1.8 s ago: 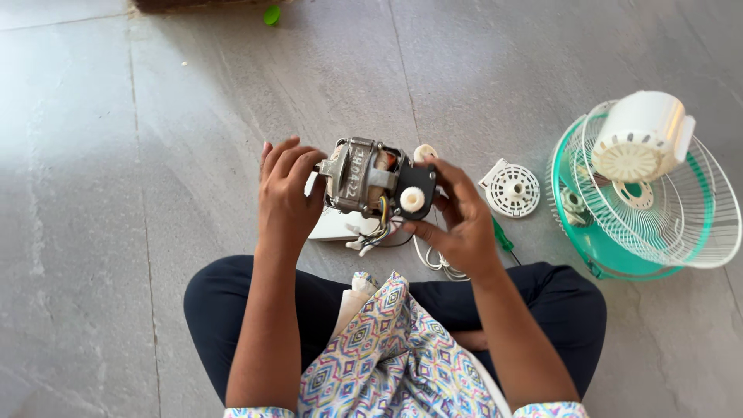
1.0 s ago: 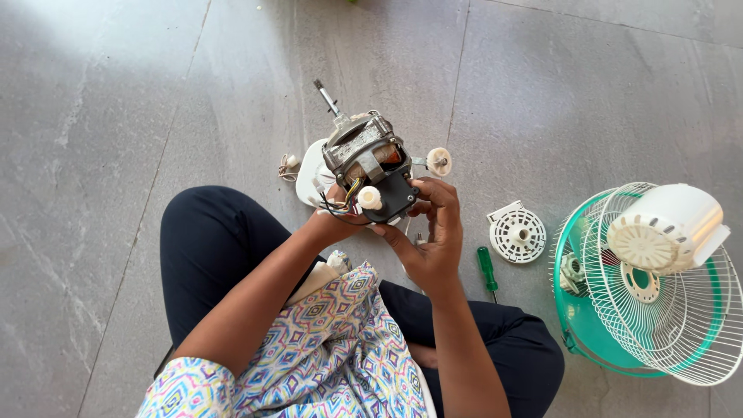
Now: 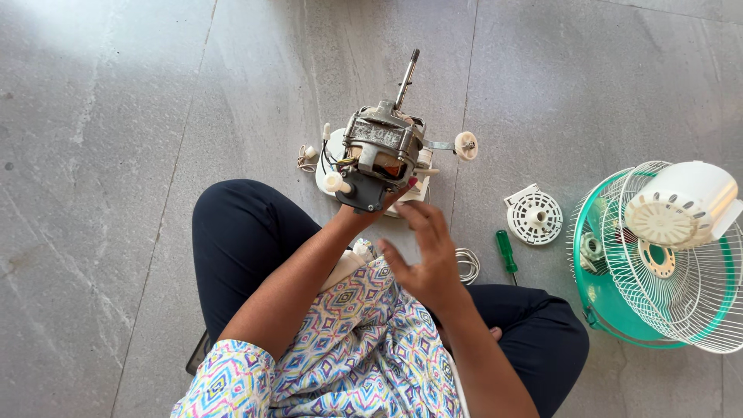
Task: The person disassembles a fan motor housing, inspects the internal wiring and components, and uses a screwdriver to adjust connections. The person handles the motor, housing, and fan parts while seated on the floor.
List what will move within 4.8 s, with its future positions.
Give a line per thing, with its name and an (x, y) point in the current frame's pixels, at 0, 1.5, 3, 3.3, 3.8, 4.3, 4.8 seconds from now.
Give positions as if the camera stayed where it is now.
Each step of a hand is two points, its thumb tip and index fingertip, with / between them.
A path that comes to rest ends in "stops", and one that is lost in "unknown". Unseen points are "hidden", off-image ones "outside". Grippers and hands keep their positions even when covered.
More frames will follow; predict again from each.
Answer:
fan motor on white stand: (382, 145) (376, 151) (388, 145) (392, 149) (398, 139) (385, 134) (420, 103)
green-handled screwdriver: (509, 258) (509, 258) (492, 249) (486, 251) (484, 250) (482, 252) (478, 257)
left hand: (405, 186)/(409, 168) (377, 217)/(335, 200) (425, 260)/(407, 209) (408, 227)/(396, 205) (427, 186)/(416, 172) (417, 179)/(416, 175) (405, 171)/(404, 154)
right hand: (379, 242)/(399, 204) (472, 247)/(485, 225) (483, 261)/(505, 250) (481, 261)/(499, 252) (476, 256)/(496, 243) (481, 254)/(501, 239) (479, 233)/(493, 217)

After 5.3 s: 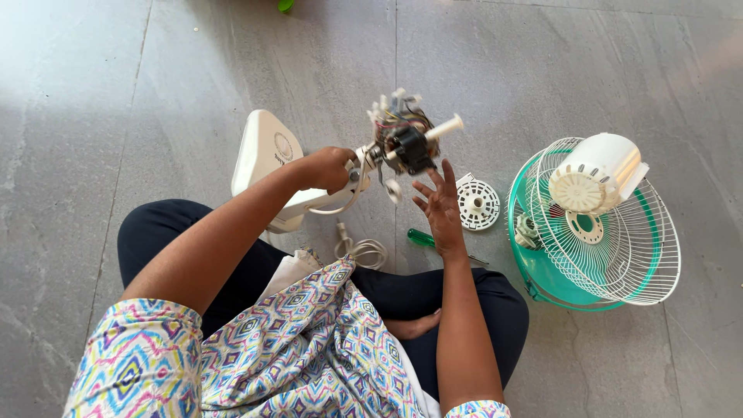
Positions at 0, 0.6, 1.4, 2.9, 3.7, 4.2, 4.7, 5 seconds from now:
fan motor on white stand: (401, 139) (410, 169) (403, 166) (399, 164) (394, 163) (395, 165) (399, 163) (399, 156)
green-handled screwdriver: (430, 242) (430, 242) (430, 242) (430, 242) (430, 242) (422, 223) (505, 148) (468, 165)
left hand: (336, 181)/(356, 168) (342, 198)/(358, 188) (350, 204)/(356, 190) (356, 216)/(359, 166) (356, 207)/(364, 168) (356, 208)/(364, 167) (359, 205)/(366, 165) (362, 201)/(365, 161)
right hand: (433, 195)/(445, 163) (433, 185)/(426, 173) (422, 179)/(424, 163) (416, 187)/(425, 173) (405, 227)/(429, 201) (422, 228)/(426, 219) (519, 152)/(560, 127) (468, 170)/(491, 146)

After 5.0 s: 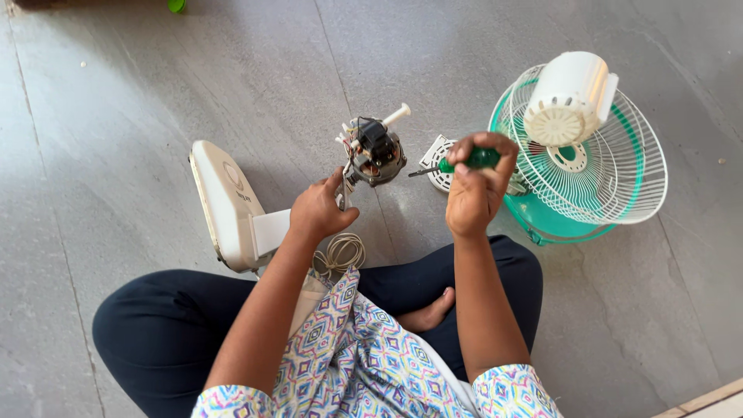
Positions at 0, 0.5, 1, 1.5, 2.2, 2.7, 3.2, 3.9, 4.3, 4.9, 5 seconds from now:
fan motor on white stand: (375, 154) (378, 157) (381, 160) (384, 171) (374, 178) stops
green-handled screwdriver: (460, 163) (484, 162) (426, 163) (420, 173) (411, 182) (424, 184) (452, 200) (446, 194) (431, 183) (414, 195) (420, 190)
left hand: (351, 211)/(339, 167) (357, 217)/(348, 176) (360, 221)/(352, 179) (358, 231)/(352, 188) (377, 219)/(343, 159) (371, 218)/(352, 168) (376, 216)/(349, 159) stops
right hand: (461, 168)/(482, 139) (481, 153)/(495, 150) (398, 161)/(413, 135) (391, 184)/(398, 150) (377, 206)/(386, 162) (394, 198)/(408, 165) (529, 199)/(487, 208) (520, 190)/(478, 198) (447, 196)/(447, 171) (427, 185)/(419, 197) (439, 175)/(427, 189)

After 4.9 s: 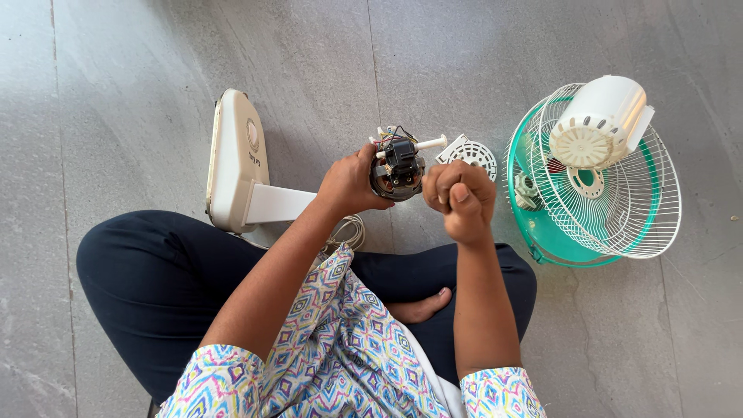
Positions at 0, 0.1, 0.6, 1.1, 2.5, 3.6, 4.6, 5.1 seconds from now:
green-handled screwdriver: (443, 195) (451, 192) (441, 183) (453, 193) (454, 209) (461, 193) (452, 179) (459, 185)
right hand: (462, 188)/(447, 199) (477, 180)/(457, 192) (461, 180)/(439, 172) (483, 172)/(455, 195) (471, 210)/(446, 212) (506, 194)/(477, 187) (471, 175)/(457, 167) (504, 171)/(477, 176)

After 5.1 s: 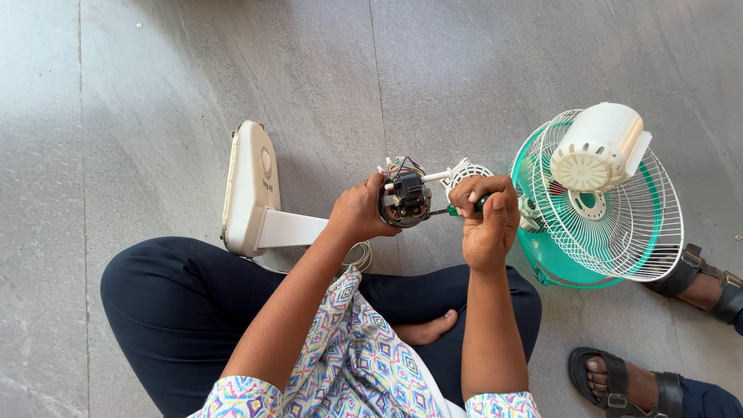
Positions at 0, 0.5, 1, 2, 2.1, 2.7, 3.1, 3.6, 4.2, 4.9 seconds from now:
green-handled screwdriver: (461, 209) (461, 214) (469, 221) (474, 227) (474, 226) (478, 226) (483, 229) (465, 214) (472, 213) (461, 222)
right hand: (503, 197)/(477, 200) (497, 202)/(471, 210) (501, 209)/(478, 221) (504, 222)/(481, 231) (505, 222)/(482, 230) (513, 222)/(488, 231) (529, 217)/(497, 238) (482, 219)/(469, 205) (465, 215)/(480, 196) (486, 225)/(465, 226)

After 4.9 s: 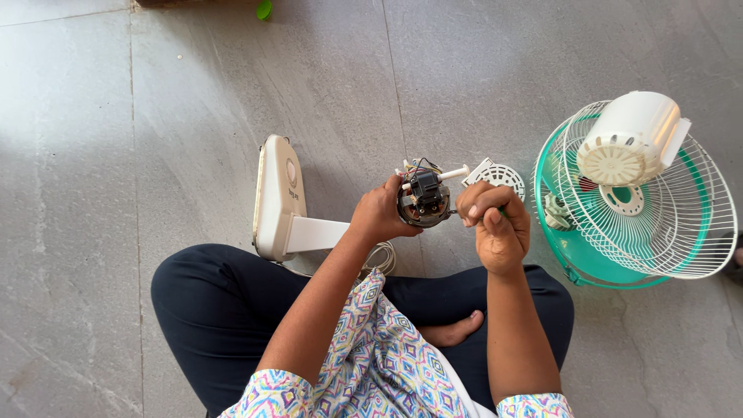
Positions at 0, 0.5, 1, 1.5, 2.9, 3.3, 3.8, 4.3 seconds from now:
green-handled screwdriver: (471, 212) (475, 229) (473, 210) (460, 214) (412, 229) (404, 226) (405, 226) (414, 230)
right hand: (496, 213)/(476, 216) (482, 240)/(469, 248) (503, 207)/(505, 197) (493, 208)/(495, 199) (454, 225)/(437, 234) (440, 217)/(426, 231) (438, 217)/(424, 233) (432, 219)/(425, 241)

